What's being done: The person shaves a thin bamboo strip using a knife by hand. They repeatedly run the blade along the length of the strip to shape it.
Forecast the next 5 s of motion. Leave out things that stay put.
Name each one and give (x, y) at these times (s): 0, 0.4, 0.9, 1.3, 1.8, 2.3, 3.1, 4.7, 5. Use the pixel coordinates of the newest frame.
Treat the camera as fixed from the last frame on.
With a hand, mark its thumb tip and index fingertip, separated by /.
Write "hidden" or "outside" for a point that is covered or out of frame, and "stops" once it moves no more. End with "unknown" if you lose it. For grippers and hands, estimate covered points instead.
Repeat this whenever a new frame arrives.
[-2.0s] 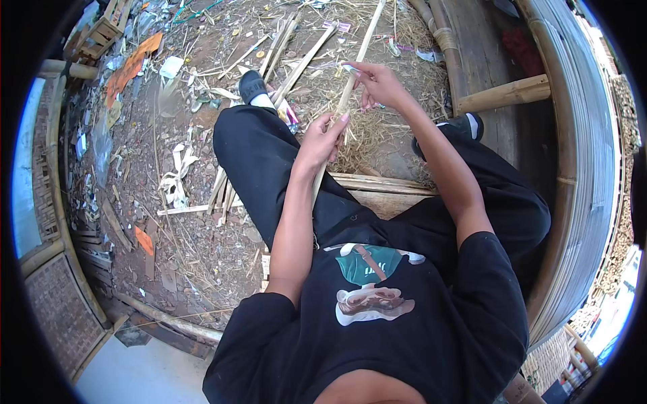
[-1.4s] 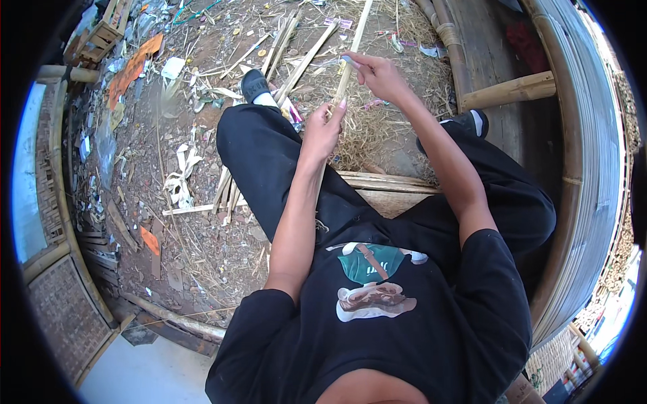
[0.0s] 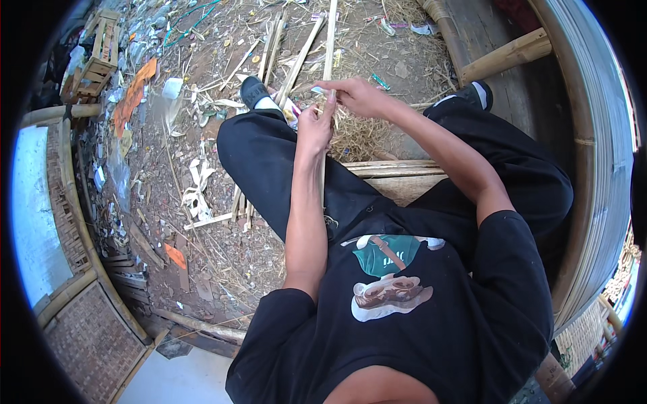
long thin bamboo strip: (328, 77) (329, 82) (330, 85) (316, 102) (308, 90) (326, 86) (333, 90) (324, 93) (320, 90)
small knife blade: (320, 91) (372, 52) (354, 38) (342, 34) (325, 48) (346, 32) (336, 35) (339, 70) (382, 75)
left hand: (333, 93)/(332, 114) (326, 92)/(330, 113) (331, 93)/(333, 109) (317, 119)/(319, 132) (312, 103)/(319, 111) (330, 103)/(337, 100) (333, 101)/(344, 107) (327, 99)/(340, 105) (320, 97)/(333, 103)
right hand: (338, 90)/(314, 78) (360, 51)/(361, 43) (344, 42)/(350, 49) (329, 32)/(329, 39) (310, 59)/(312, 61) (338, 35)/(343, 43) (345, 33)/(333, 24) (332, 67)/(328, 60) (375, 83)/(370, 70)

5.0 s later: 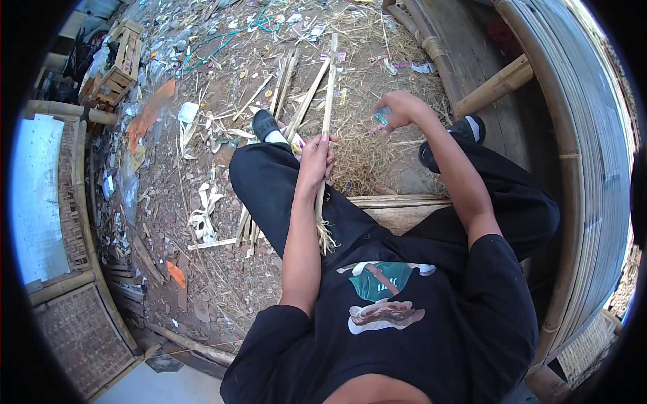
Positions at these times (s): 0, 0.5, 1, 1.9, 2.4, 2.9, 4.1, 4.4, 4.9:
long thin bamboo strip: (327, 125) (342, 121) (345, 128) (339, 126) (333, 133) (328, 129) (332, 146) (334, 151) (335, 151)
small knife blade: (382, 113) (354, 73) (354, 80) (342, 101) (334, 121) (381, 118) (344, 86) (337, 100) (338, 119)
left hand: (326, 132)/(337, 138) (342, 132)/(346, 125) (345, 136)/(349, 129) (346, 134)/(343, 123) (343, 135)/(340, 127) (338, 136)/(339, 135) (334, 166)/(328, 149) (334, 168)/(328, 153) (338, 166)/(332, 153)
right hand: (376, 120)/(372, 109) (360, 73)/(349, 64) (356, 80)/(345, 74) (346, 98)/(333, 90) (332, 117)/(323, 111) (374, 118)/(381, 116) (351, 83)/(337, 74) (346, 96)/(331, 89) (347, 118)/(331, 113)

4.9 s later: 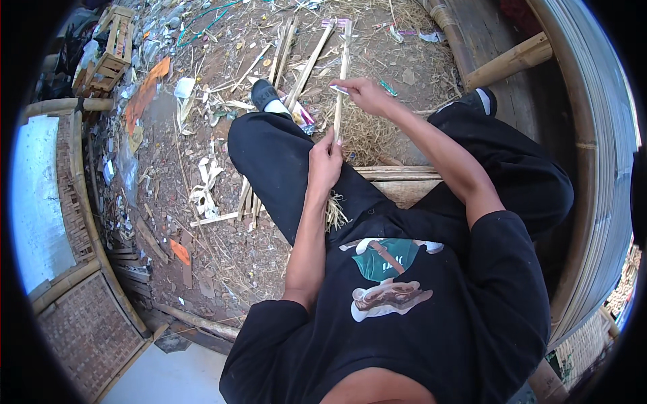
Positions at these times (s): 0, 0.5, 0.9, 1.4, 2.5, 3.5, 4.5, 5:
long thin bamboo strip: (337, 123) (336, 128) (332, 139) (334, 124) (345, 117) (360, 128) stops
small knife blade: (340, 90) (336, 112) (328, 134) (355, 74) hidden (375, 86) (364, 98) (372, 76)
left hand: (340, 139)/(333, 126) (339, 141)/(338, 133) (342, 138)/(338, 139) (338, 127)/(347, 140) (342, 124)/(355, 132) (357, 134)/(362, 145) stops
right hand: (349, 89)/(333, 83) (344, 110)/(326, 104) (337, 129)/(320, 126) (359, 74)/(348, 66) (368, 60)/(355, 51) (384, 86)/(369, 78) (361, 95)/(354, 89) (377, 74)/(366, 67)

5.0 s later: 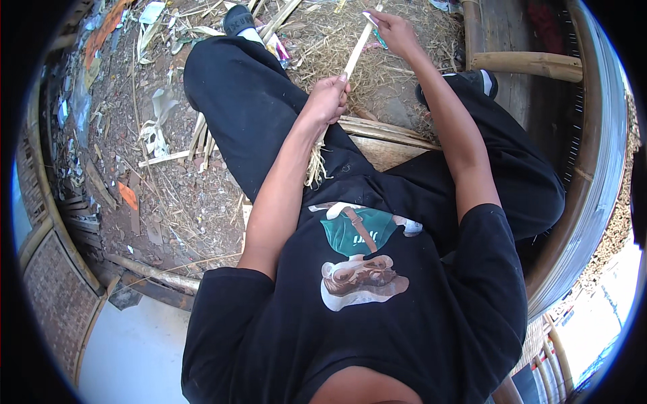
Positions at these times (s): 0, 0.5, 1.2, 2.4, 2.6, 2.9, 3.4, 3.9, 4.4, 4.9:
long thin bamboo strip: (350, 67) (335, 64) (351, 68) (346, 67) (349, 69) (337, 64) (329, 64) (314, 93) (322, 82) (286, 52)
small knife blade: (371, 20) (343, 37) (367, 33) (361, 42) (366, 43) (358, 51) (387, 36) (344, 36) (371, 4) (340, 124)
left hand: (345, 73)/(348, 88) (334, 68)/(339, 82) (347, 74)/(350, 89) (342, 71)/(347, 85) (344, 73)/(349, 87) (330, 68)/(339, 80) (324, 68)/(335, 78) (309, 56)/(333, 79) (323, 95)/(327, 112) (302, 65)/(298, 71)
right hand: (378, 19)/(367, 9) (355, 35)/(343, 24) (371, 32)/(361, 20) (348, 39)/(352, 32) (358, 38)/(357, 35) (356, 52)/(348, 46) (369, 42)/(386, 23) (332, 33)/(337, 39) (357, 1)/(363, 12) (316, 111)/(323, 134)

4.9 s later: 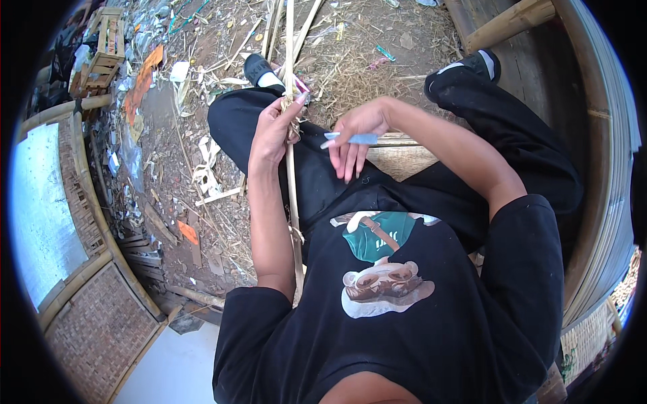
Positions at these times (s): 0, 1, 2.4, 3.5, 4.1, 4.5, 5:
long thin bamboo strip: (289, 89) (339, 110) (339, 112) (351, 116) stops
small knife blade: (354, 138) (349, 49) (343, 74) (360, 60) stops
left hand: (304, 96)/(305, 102) (346, 129)/(342, 118) (345, 133)/(335, 114) (354, 141)/(346, 118) (355, 144)/(347, 123) (351, 139)/(345, 118) (352, 139)/(346, 120)
right hand: (329, 132)/(342, 150) (355, 49)/(343, 42) (348, 71)/(333, 68) (365, 57)/(355, 55) (365, 62)/(358, 58) (355, 57)/(354, 54) (358, 58)/(355, 55)

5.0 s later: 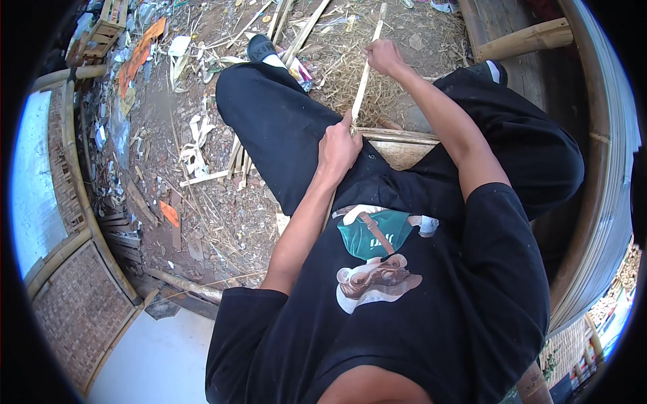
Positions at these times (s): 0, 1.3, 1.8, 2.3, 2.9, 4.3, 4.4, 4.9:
long thin bamboo strip: (356, 107) (349, 107) (346, 100) (340, 96) (341, 94) (347, 102) stops
small knife blade: (368, 53) (389, 59) hidden hidden (371, 21) (362, 44) (365, 44) (362, 40)
left hand: (355, 130)/(351, 109) (355, 121)/(343, 110) (345, 107)/(347, 123) (347, 102)/(338, 118) (343, 101)/(344, 103) (347, 110)/(344, 116) stops
right hand: (368, 50)/(365, 47) (387, 67)/(394, 62) (373, 44)/(377, 43) (353, 36)/(363, 44) (371, 24)/(367, 19) (369, 42)/(354, 34) (367, 41)/(355, 32) (360, 35)/(358, 32)

